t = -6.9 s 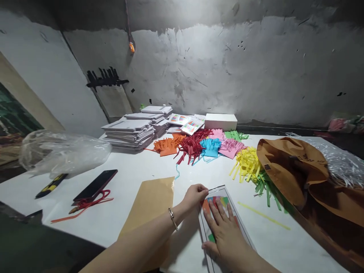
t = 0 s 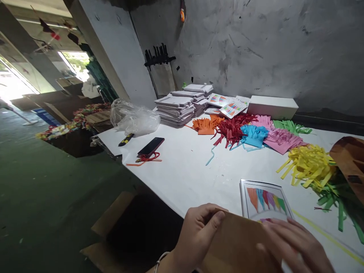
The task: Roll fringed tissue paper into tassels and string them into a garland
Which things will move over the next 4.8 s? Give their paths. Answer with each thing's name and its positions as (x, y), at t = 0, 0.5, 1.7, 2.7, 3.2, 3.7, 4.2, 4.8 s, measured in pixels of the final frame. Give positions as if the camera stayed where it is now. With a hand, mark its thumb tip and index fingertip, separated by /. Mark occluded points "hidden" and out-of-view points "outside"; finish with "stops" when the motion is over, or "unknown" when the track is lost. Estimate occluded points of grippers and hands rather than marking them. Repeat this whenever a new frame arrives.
tan sticker backing sheet: (239, 246) (222, 243) (224, 245) (222, 256) (222, 253) (221, 251) (224, 257) (226, 254)
left hand: (225, 211)/(229, 220) (217, 205)/(206, 232) (223, 211)/(233, 232) (223, 224)/(227, 227) (221, 218)/(223, 234) (219, 217)/(220, 233) (222, 220)/(222, 235) (220, 223)/(220, 237)

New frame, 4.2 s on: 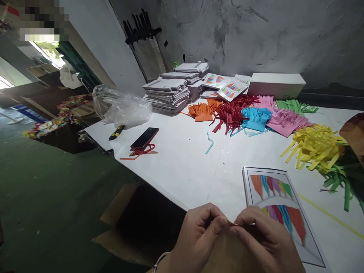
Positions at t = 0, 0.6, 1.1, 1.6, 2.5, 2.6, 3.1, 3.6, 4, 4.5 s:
tan sticker backing sheet: (230, 254) (233, 252) (229, 251) (187, 175) stops
printed bunting package: (278, 208) (278, 208) (278, 208) (278, 208) outside (356, 261) outside outside outside outside
left hand: (227, 218)/(227, 231) (225, 220)/(226, 233) (223, 217)/(225, 231) (193, 145)/(189, 144) (333, 221)/outside (310, 207)/(351, 220) (342, 230)/outside (334, 229)/outside (330, 225)/outside (329, 226)/outside
right hand: (234, 225)/(237, 235) (248, 239)/(237, 218) (243, 241)/(235, 237) (298, 200)/(319, 182) unknown

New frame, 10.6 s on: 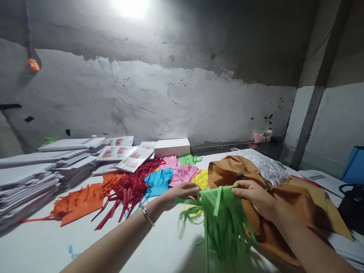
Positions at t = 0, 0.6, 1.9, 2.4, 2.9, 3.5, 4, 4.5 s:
stack of green fringed tissue: (222, 215) (216, 228) (211, 255) (210, 257) (211, 251) (134, 211) (181, 193) (225, 181)
green fringed tissue sheet: hidden hidden hidden hidden hidden (203, 240) (243, 200) (261, 189)
brown fabric bag: (267, 203) (267, 203) (267, 203) (267, 203) (267, 203) (267, 203) (281, 188) (293, 175)
left hand: (202, 190)/(200, 196) (216, 208)/(211, 212) (214, 224)/(214, 238) (211, 229)/(209, 240) (205, 233)/(218, 222) (115, 198)/(108, 191) (176, 173)/(174, 171) (222, 186)/(221, 187)
right hand: (227, 194)/(231, 199) (225, 205)/(225, 203) (218, 235)/(211, 243) (218, 226)/(222, 235) (220, 226)/(214, 230) (226, 232)/(226, 237) (253, 179)/(254, 177) (271, 167)/(268, 172)

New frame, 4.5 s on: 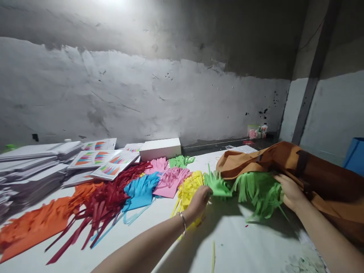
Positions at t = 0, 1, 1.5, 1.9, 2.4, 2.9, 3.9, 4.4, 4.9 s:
stack of green fringed tissue: (218, 186) (206, 211) stops
green fringed tissue sheet: (259, 193) outside outside (199, 260) outside outside outside outside outside
brown fabric bag: (296, 176) (222, 215) stops
left hand: (214, 193)/(213, 194) outside outside outside/(162, 256) unknown
right hand: (269, 168)/(266, 173) outside outside outside/(222, 249) outside outside outside outside outside

